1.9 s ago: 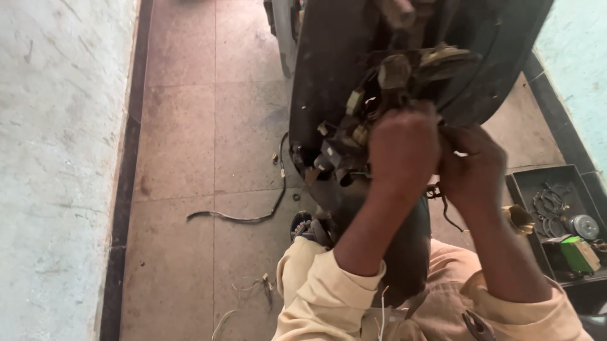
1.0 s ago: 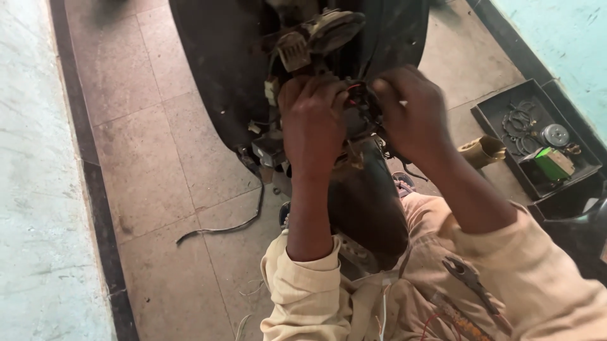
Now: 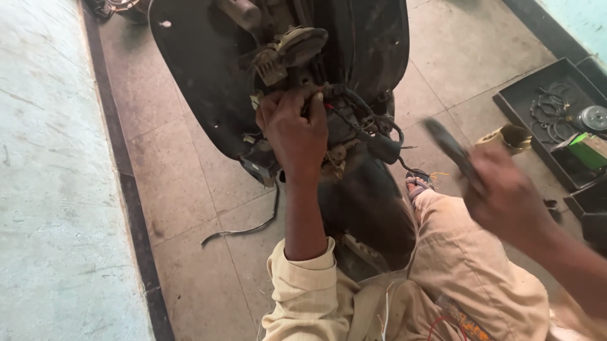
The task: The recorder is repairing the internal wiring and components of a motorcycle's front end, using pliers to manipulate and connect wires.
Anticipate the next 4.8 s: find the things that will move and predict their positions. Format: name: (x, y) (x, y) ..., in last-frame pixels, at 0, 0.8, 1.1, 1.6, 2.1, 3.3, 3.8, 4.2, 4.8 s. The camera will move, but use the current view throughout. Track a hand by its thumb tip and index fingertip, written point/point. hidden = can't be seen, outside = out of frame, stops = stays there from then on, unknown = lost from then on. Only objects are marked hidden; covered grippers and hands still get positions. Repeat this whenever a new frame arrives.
metal pliers: (462, 161) (347, 97) (347, 95) (355, 102) (358, 101) (340, 104) (353, 106) (376, 68) (380, 98)
black wiring harness with red leads: (336, 95) (331, 108) (334, 108) (338, 109) hidden (331, 111) (337, 107) (341, 104) (332, 103)
left hand: (316, 97)/(316, 93) (316, 100)/(314, 102) (320, 98)/(317, 95) (324, 99)/(324, 98) (344, 103)/(324, 111) (320, 102)/(320, 103) (325, 104)/(315, 101) (331, 99)/(311, 114) (318, 110)/(317, 101)
right hand: (464, 191)/(461, 168) (375, 115)/(364, 91) (360, 122)/(368, 106) (369, 127)/(377, 128) (371, 123)/(377, 130) (358, 137)/(369, 125) (363, 129)/(378, 130) (367, 103)/(382, 136) (413, 139)/(386, 130)

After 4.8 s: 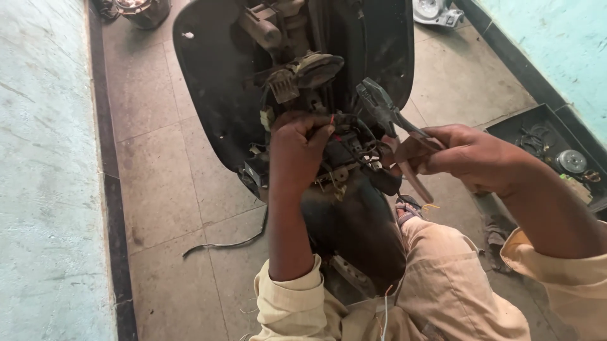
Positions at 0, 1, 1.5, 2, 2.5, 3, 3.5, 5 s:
metal pliers: (395, 125) (355, 128) (356, 131) (353, 130) (362, 129) (426, 139) (473, 305) (477, 332)
left hand: (331, 130)/(330, 121) (331, 123)/(326, 122) (332, 124)/(330, 122) (324, 125)/(324, 121) (357, 134)/(329, 132) (346, 136)/(326, 111) (336, 124)/(333, 119) (337, 125)/(336, 117)
right hand: (421, 167)/(395, 156) (385, 166)/(374, 127) (380, 163)/(377, 162) (388, 165)/(383, 146) (394, 162)/(383, 164) (434, 183)/(413, 164) (501, 318)/(487, 295) (378, 140)/(379, 129)

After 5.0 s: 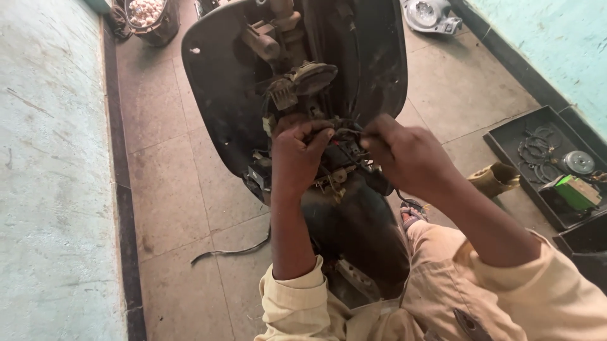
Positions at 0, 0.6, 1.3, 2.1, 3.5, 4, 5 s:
thin grey wire: hidden (347, 133) (378, 172) (388, 175) (365, 187) (380, 190) (361, 182)
black wiring harness with red leads: (343, 129) (339, 128) (339, 130) (343, 127) (338, 127) (334, 126) (327, 130)
left hand: (328, 130)/(327, 122) (328, 132)/(321, 117) (326, 129)/(323, 125) (325, 130)/(323, 125) (315, 132)/(313, 130) (317, 132)/(314, 130) (312, 139)/(311, 137)
right hand: (367, 143)/(368, 132) (359, 143)/(361, 138) (412, 232)/(400, 231) (407, 242)/(403, 245) (351, 228)/(356, 222) (366, 226)/(364, 215) (357, 194)/(360, 190)

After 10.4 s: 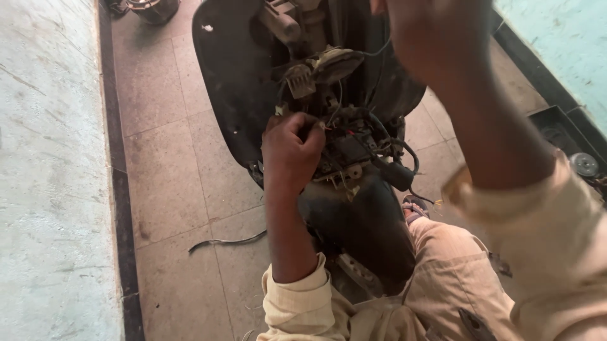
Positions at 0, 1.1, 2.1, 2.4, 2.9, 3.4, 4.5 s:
thin grey wire: (368, 54) (370, 187) (373, 190) (377, 190) (372, 191) (363, 186) (358, 176)
left hand: (319, 126)/(318, 128) (328, 136)/(327, 129) (329, 143)/(333, 136) (333, 155)/(339, 139) (329, 155)/(335, 141) (339, 136)/(334, 133) (341, 135)/(339, 125)
right hand: outside/(386, 14) (355, 125)/(348, 119) (363, 124)/(357, 118) (366, 129)/(358, 125) (352, 134)/(350, 126) (349, 120)/(351, 121) (353, 111)/(359, 115)

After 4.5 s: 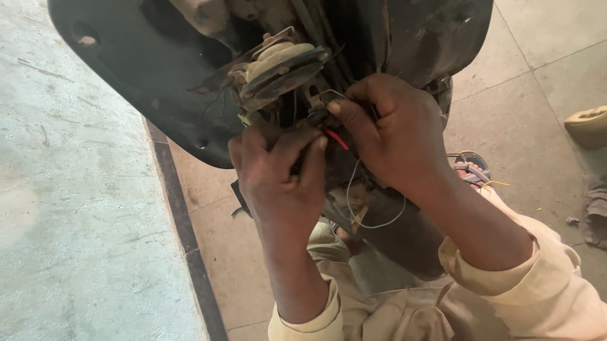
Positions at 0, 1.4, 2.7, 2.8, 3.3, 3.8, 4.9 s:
thin grey wire: (348, 201) (357, 203) (398, 191) (403, 193) (416, 189) (404, 187) (426, 189)
black wiring harness with red leads: (321, 120) (322, 120) (331, 111) (332, 109) (340, 108) (327, 112) (337, 113)
left hand: (322, 142)/(315, 132) (340, 173)/(311, 144) (323, 149)/(317, 128) (321, 147)/(313, 134) (336, 124)/(310, 122) (293, 147)/(274, 107) (264, 124)/(260, 128)
right hand: (338, 102)/(351, 104) (342, 102)/(354, 105) (347, 112)/(353, 111) (351, 109)/(355, 109) (358, 107)/(363, 106) (349, 111)/(355, 110) (364, 110)/(367, 107)

